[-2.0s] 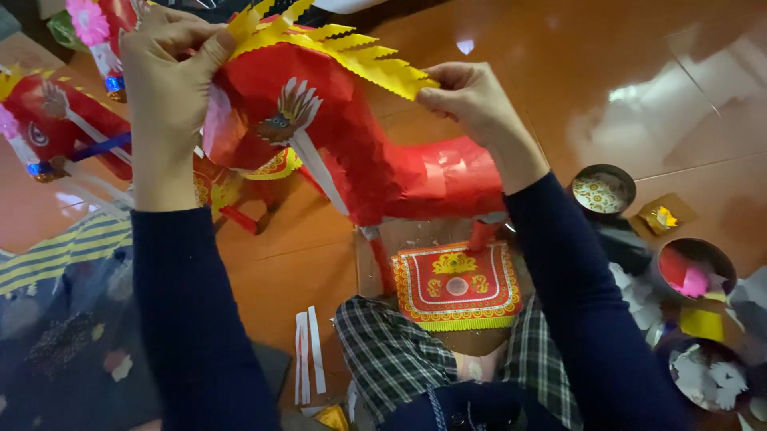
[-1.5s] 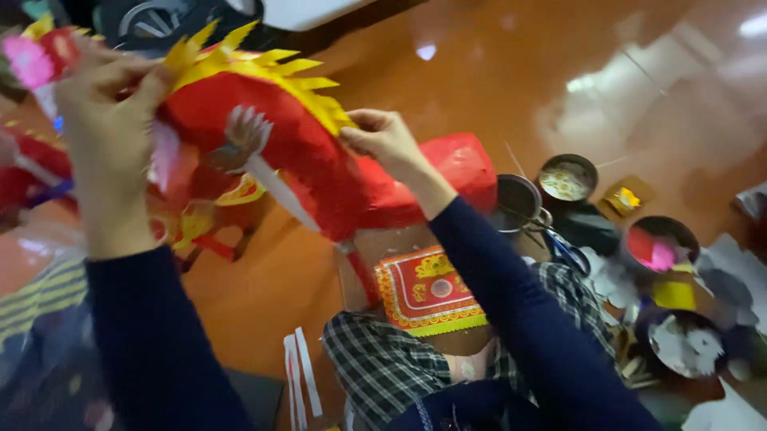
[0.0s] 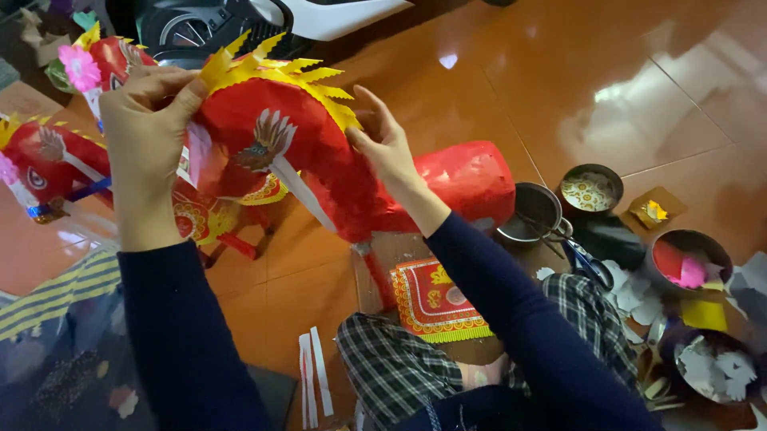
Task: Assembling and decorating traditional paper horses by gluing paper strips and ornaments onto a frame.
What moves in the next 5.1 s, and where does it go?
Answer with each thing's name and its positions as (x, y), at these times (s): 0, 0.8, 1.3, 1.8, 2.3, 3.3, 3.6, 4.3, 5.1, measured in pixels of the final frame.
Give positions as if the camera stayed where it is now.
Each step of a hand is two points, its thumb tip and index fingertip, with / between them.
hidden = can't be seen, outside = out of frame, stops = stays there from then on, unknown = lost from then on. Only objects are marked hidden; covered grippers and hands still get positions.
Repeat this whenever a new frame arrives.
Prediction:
yellow serrated paper mane: (282, 72) (285, 72) (331, 112) stops
left hand: (203, 81)/(200, 69) (200, 84)/(199, 73) (138, 97)/(106, 72) (303, 305)/(302, 295) (350, 331)/(345, 320) outside (344, 416)/(339, 412) (399, 313)/(396, 311) (393, 318)/(390, 320)
right hand: (349, 129)/(355, 88) (361, 142)/(360, 115) (442, 217)/(437, 212) (460, 333)/(459, 326) (461, 327)/(465, 332) (474, 336)/(474, 332) (487, 325)/(485, 316) (724, 370)/(722, 364) outside

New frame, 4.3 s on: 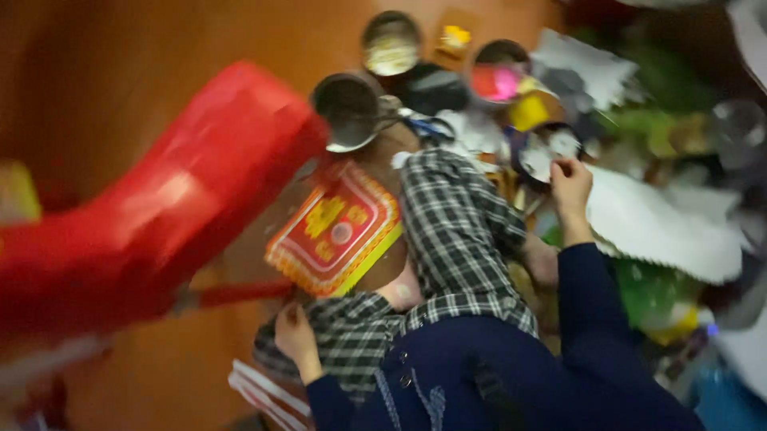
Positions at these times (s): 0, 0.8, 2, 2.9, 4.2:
silver paper cutout: (568, 89) (568, 89) (571, 91) (319, 291) (314, 242)
left hand: (296, 306)/(293, 304) (296, 310)/(295, 312) (295, 308)/(291, 303) (325, 281)/(324, 280) (328, 241)/(316, 218)
right hand: (554, 165)/(550, 161) (580, 101)/(591, 91) (588, 88)/(583, 75) (361, 282)/(357, 275) (349, 256)/(350, 247)

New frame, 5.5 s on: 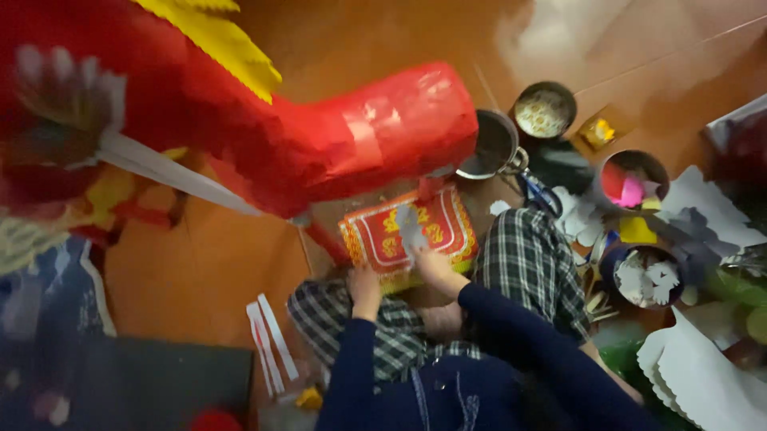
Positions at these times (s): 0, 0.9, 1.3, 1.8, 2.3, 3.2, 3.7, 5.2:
red and gold paper saddle panel: (407, 236) (418, 234) (412, 233) (427, 237) (419, 249) (394, 237) (392, 216) (409, 179)
silver paper cutout: (410, 230) (409, 271) stops
left hand: (376, 269)/(377, 257) (377, 252)/(361, 240) (367, 245)/(362, 242) (371, 230)/(349, 217) (391, 228)/(389, 228) (302, 224)/(303, 220) (294, 209)/(295, 210) (434, 115)/(401, 96)
right hand: (414, 258)/(410, 248) (387, 286)/(391, 275) (392, 266)/(403, 267) (393, 277)/(391, 276) (412, 206)/(413, 197) (480, 174)/(478, 166) (480, 144)/(479, 145) (471, 133)/(473, 137)

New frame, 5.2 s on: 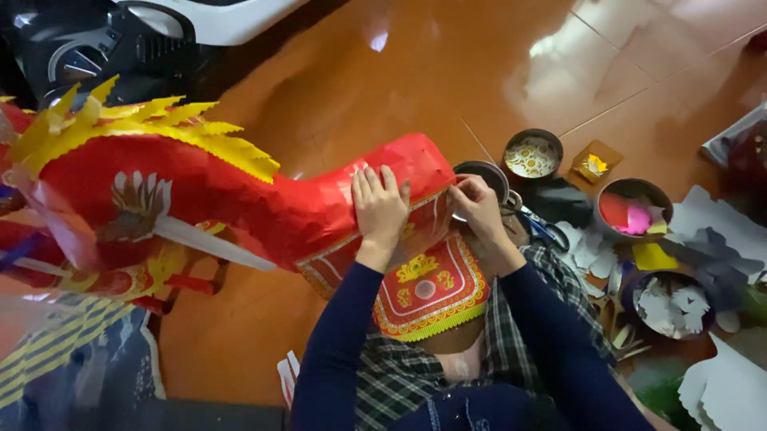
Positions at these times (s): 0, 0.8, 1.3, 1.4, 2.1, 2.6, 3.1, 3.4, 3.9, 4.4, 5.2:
red paper horse: (288, 215) (288, 215) (288, 215) (288, 215) (288, 215) (288, 215) (288, 215) (288, 215) (288, 215) (327, 205) (368, 170)
red and gold paper saddle panel: (401, 233) (353, 253) (353, 256) (352, 257) (375, 259) (359, 268) (359, 271) (366, 266) (375, 267) stops
left hand: (409, 179)/(383, 167) (405, 179)/(383, 169) (404, 181)/(382, 170) (403, 181)/(382, 171) (343, 226)/(338, 213) (305, 269)/(221, 255) (300, 266)/(219, 248) (300, 267)/(222, 248) (294, 275)/(220, 260) (369, 311)/(352, 294) (415, 317)/(404, 304)
right hand: (450, 188)/(453, 191) (438, 213)/(438, 200) (435, 211)/(436, 196) (436, 209)/(436, 196) (455, 208)/(456, 199) (341, 247)/(332, 202) (362, 229)/(349, 204) (388, 251)/(377, 235) (460, 212)/(459, 195) (431, 308)/(428, 300) (320, 253)/(333, 219)

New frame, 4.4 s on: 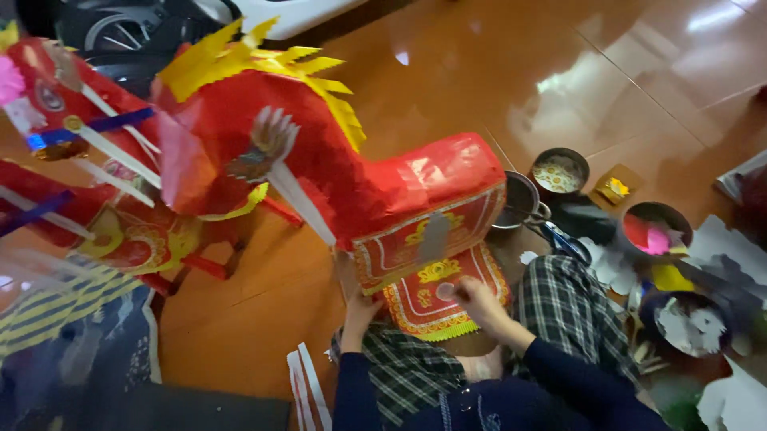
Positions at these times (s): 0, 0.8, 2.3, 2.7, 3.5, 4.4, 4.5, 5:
red paper horse: (357, 192) (410, 158) (348, 197) (406, 184) (403, 183) (393, 183) (391, 185) (404, 180)
thin glue brush: (523, 213) hidden hidden hidden hidden (481, 233) (480, 227) (498, 137)
left hand: (387, 298)/(370, 281) (434, 307)/(423, 294) (365, 295)/(341, 290) (386, 299)/(367, 285) (383, 296)/(361, 285) (355, 310)/(345, 307) (360, 308)/(345, 304) (379, 294)/(366, 286)
right hand: (453, 298)/(450, 291) (361, 227)/(376, 197) (426, 243)/(413, 230) (450, 222)/(446, 190) (463, 227)/(458, 196) (485, 256)/(481, 252) (487, 252)/(490, 256) (515, 193)/(515, 179)

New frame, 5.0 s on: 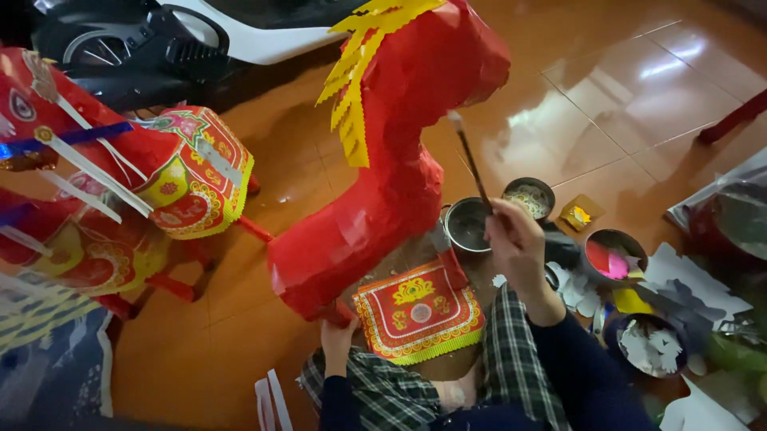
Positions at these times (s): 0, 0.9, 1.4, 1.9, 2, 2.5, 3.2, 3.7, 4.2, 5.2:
thin glue brush: (472, 165) (438, 186) (320, 309) (345, 307) (350, 306) (471, 209) (468, 246) (425, 291) (423, 295) (458, 336)
left hand: (357, 318)/(344, 310) (358, 314)/(338, 307) (353, 318)/(340, 311) (354, 316)/(340, 311) (351, 316)/(339, 311) (352, 314)/(336, 309) (385, 325)/(382, 325) (399, 345)/(394, 327) (402, 344)/(396, 330) outside
right hand: (488, 218)/(488, 205) (458, 225)/(462, 216) (354, 324)/(350, 319) (416, 297)/(412, 286) (371, 320)/(367, 310) (490, 246)/(485, 233) (488, 260)/(481, 255) (448, 305)/(439, 298) (452, 310)/(445, 304) (478, 340)/(475, 338)

